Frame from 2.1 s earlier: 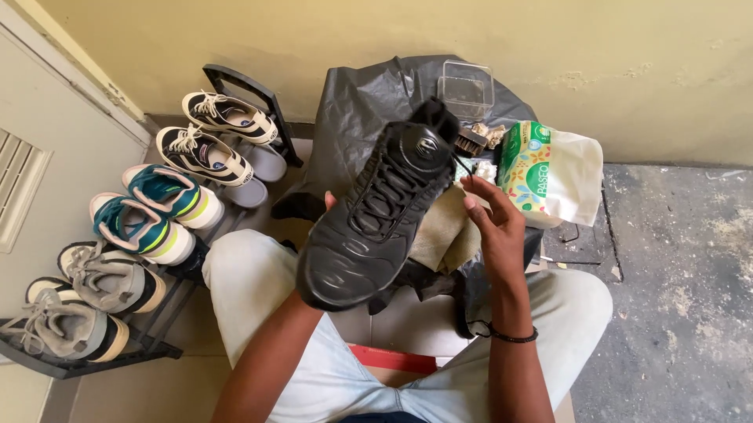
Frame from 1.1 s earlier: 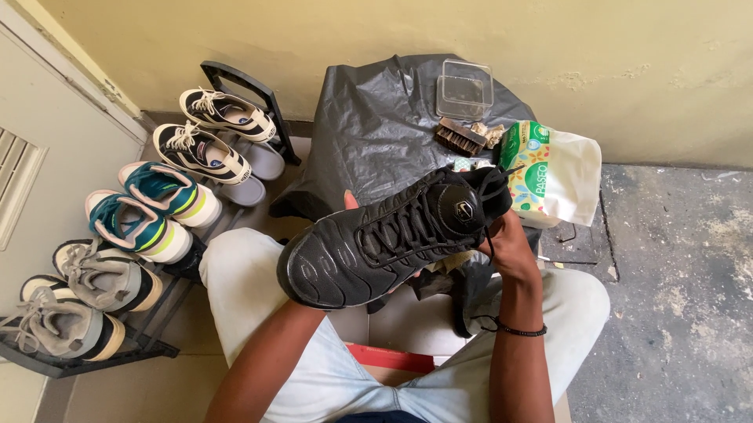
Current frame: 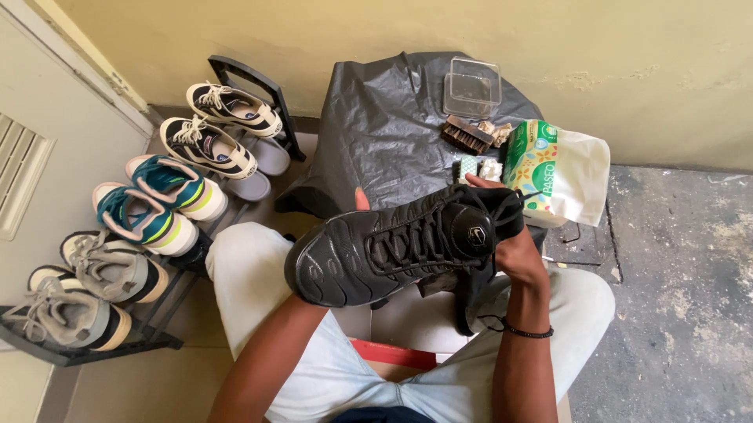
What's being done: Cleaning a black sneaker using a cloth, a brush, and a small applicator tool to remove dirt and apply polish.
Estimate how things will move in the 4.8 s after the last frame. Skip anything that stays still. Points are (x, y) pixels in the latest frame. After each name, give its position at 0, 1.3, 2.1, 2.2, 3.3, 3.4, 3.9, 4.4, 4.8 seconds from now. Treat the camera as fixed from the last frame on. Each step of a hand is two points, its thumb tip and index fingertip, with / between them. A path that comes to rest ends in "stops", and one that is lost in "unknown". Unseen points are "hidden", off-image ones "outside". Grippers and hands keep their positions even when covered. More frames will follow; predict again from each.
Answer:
black sneaker: (400, 243) (417, 157) (390, 168) (392, 166) stops
wooden shoe brush: (466, 135) (466, 135) (466, 135) (466, 135) (457, 130) (455, 131) (512, 54) (474, 66) (470, 69)
left hand: (371, 206)/(419, 236) (383, 185)/(398, 169) (368, 166)/(377, 170) (374, 163)/(381, 163) (341, 131)/(342, 126) (342, 129)/(344, 124) (371, 69)/(373, 65) (350, 71)/(352, 65) (356, 78)/(360, 69)
right hand: (467, 239)/(474, 183) (383, 226)/(450, 230) (368, 232)/(414, 210) (373, 229)/(416, 206) (458, 135)/(469, 129) (459, 142)/(472, 132) (499, 68)/(517, 37) (477, 78)/(478, 56) (474, 80)/(476, 62)

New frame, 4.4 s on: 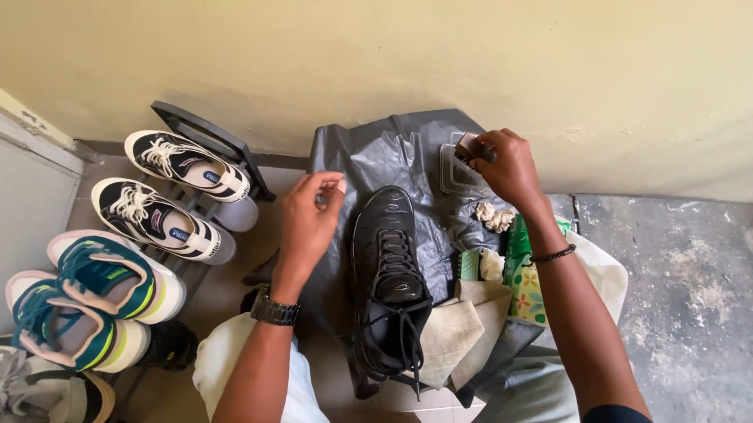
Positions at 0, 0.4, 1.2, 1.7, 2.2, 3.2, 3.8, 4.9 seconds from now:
black sneaker: (391, 280) (391, 280) (391, 280) (391, 280) (391, 280) (391, 280) (397, 273) (424, 272)
wooden shoe brush: (473, 150) (469, 153) (472, 153) (477, 151) (508, 152) (549, 256) (543, 265) (583, 417)
left hand: (339, 188)/(341, 178) (347, 193)/(351, 182) (353, 194)/(358, 184) (354, 192)/(359, 182) (352, 193)/(355, 182) (392, 387)/(384, 339) (408, 268)/(398, 282) (466, 376)/(442, 354)
right hand: (477, 165)/(479, 142) (474, 166)/(476, 146) (475, 167)/(481, 147) (478, 163)/(485, 144) (505, 157)/(520, 137) (551, 263)/(562, 235) (544, 275)/(555, 243) outside/(571, 395)

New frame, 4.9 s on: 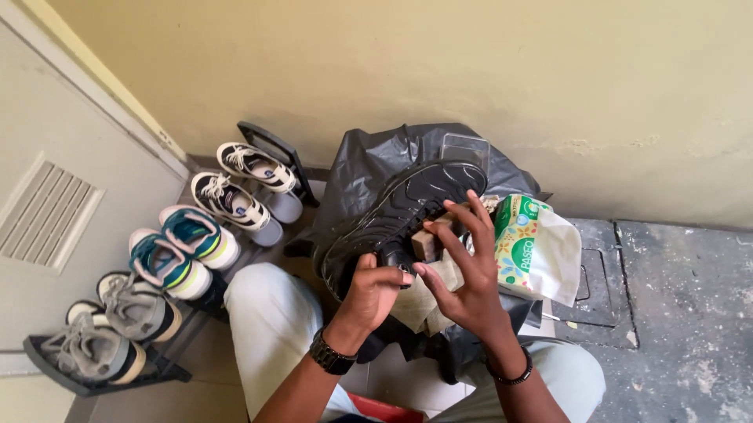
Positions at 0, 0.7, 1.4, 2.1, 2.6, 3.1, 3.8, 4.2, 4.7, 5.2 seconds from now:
black sneaker: (398, 220) (394, 217) (401, 221) (410, 225) (407, 223) (414, 217) (414, 213) (414, 210) (423, 208) (423, 212)
wooden shoe brush: (433, 237) (441, 238) (423, 261) (460, 243) (459, 240) (445, 248) (438, 261) (439, 260) (420, 276) (419, 271)
left hand: (411, 280)/(396, 266) (407, 293)/(405, 251) (397, 304)/(360, 300) (397, 303)/(363, 286) (398, 300)/(374, 303) (395, 298)/(388, 302) (374, 289)/(342, 268) (362, 281)/(331, 266) (363, 277)/(336, 265) (367, 275)/(338, 263)
right hand: (418, 256)/(425, 223) (411, 279)/(477, 225) (404, 306)/(441, 258) (432, 279)/(480, 235) (430, 270)/(497, 218) (418, 287)/(473, 231) (420, 294)/(461, 241) (420, 297)/(469, 243) (404, 316)/(434, 267) (402, 307)/(431, 266)

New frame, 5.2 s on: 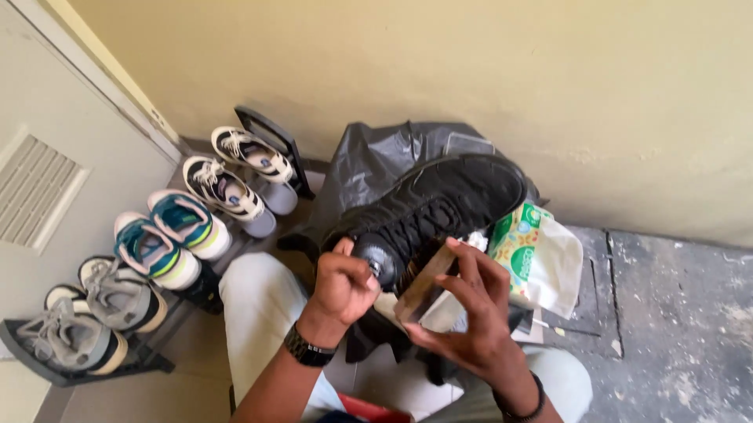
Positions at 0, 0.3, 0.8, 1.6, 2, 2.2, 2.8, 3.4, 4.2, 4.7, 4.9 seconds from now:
black sneaker: (426, 215) (424, 220) (413, 230) (400, 231) (400, 230) (395, 228) (404, 224) (406, 213) (374, 105) (343, 131) (331, 125)
wooden shoe brush: (426, 281) (439, 272) (460, 257) (479, 250) (444, 284) (458, 265) (456, 271) (468, 242) (455, 179) (358, 166) (354, 169)
left hand: (366, 279)/(337, 264) (377, 295)/(350, 266) (406, 306)/(376, 311) (418, 313)/(390, 327) (402, 311)/(382, 324) (403, 305)/(398, 315) (413, 309)/(416, 250) (402, 301)/(395, 307) (339, 173)/(317, 140) (323, 182)/(311, 150) (313, 183)/(303, 154)
right hand: (405, 317)/(439, 278) (421, 322)/(466, 254) (426, 300)/(491, 238) (437, 282)/(499, 237) (414, 321)/(468, 261) (420, 306)/(485, 244) (411, 317)/(467, 260) (428, 275)/(479, 238) (447, 202)/(482, 173) (370, 196)/(397, 166) (378, 207)/(398, 168)

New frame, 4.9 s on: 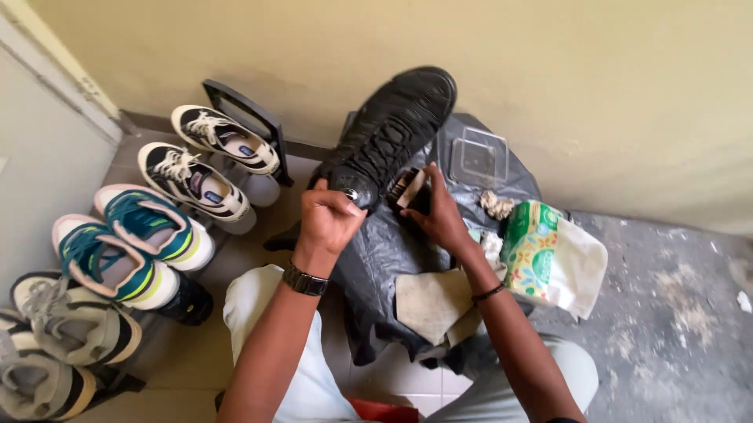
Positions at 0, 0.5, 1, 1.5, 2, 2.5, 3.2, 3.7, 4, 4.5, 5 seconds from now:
black sneaker: (386, 136) (387, 144) (404, 154) (413, 161) (408, 167) (411, 168) (409, 168) (407, 167) (413, 168) (419, 172) (426, 166)
small crumpled white tissue: (491, 247) (487, 244) (502, 233) (380, 217) (392, 217) (392, 224) (390, 248) (380, 234) (394, 233) (435, 187) (422, 200)
left hand: (366, 208)/(347, 169) (364, 217)/(345, 184) (372, 230)/(368, 201) (389, 250)/(391, 221) (403, 260)/(390, 230) (395, 263)/(379, 231) (344, 173)/(407, 170) (354, 179)/(406, 196) (354, 180)/(411, 178) (359, 180)/(415, 180) (353, 174)/(408, 174)
right hand: (402, 213)/(423, 171) (493, 254)/(495, 235) (518, 234)/(518, 216) (385, 231)/(378, 206) (396, 225)/(390, 216) (395, 232)/(389, 223) (393, 262)/(391, 241) (382, 251)/(379, 230) (397, 245)/(394, 234) (438, 196)/(435, 187) (421, 209)/(419, 197)

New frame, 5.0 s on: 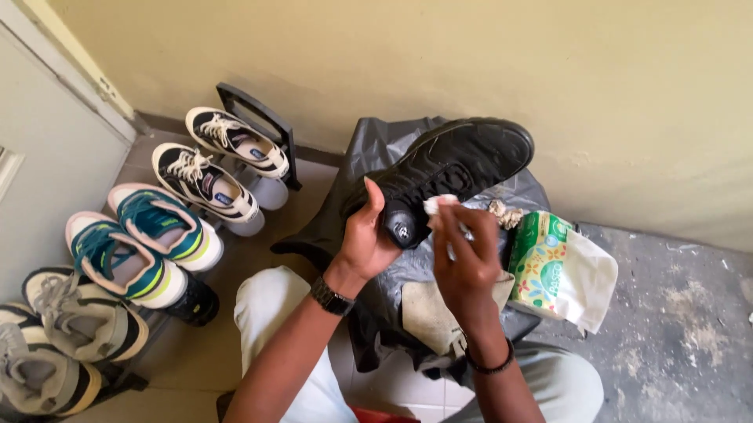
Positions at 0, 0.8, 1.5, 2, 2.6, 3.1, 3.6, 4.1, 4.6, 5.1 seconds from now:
black sneaker: (441, 174) (451, 178) (431, 181) (424, 179) (416, 183) (410, 179) (405, 179) (405, 182) (405, 180) (416, 181)
small crumpled white tissue: (438, 207) (437, 208) (484, 180) (497, 190) (468, 210) (441, 243) (430, 242) (437, 244) (476, 224) (513, 274)
left hand: (369, 179)/(423, 181) (370, 178)/(423, 189) (420, 254)/(417, 256) (424, 263)/(416, 257) (431, 257)/(432, 239) (432, 246)/(440, 220) (443, 240)/(441, 239) (440, 238)/(431, 244) (434, 249)/(430, 249) (420, 246)/(428, 253)
right hand: (436, 216)/(435, 204) (434, 218)/(430, 205) (497, 187)/(495, 164) (512, 193)/(504, 156) (456, 216)/(429, 192) (458, 243)/(430, 238) (440, 236)/(420, 235) (448, 236)/(427, 238) (482, 215)/(469, 206) (507, 276)/(509, 255)

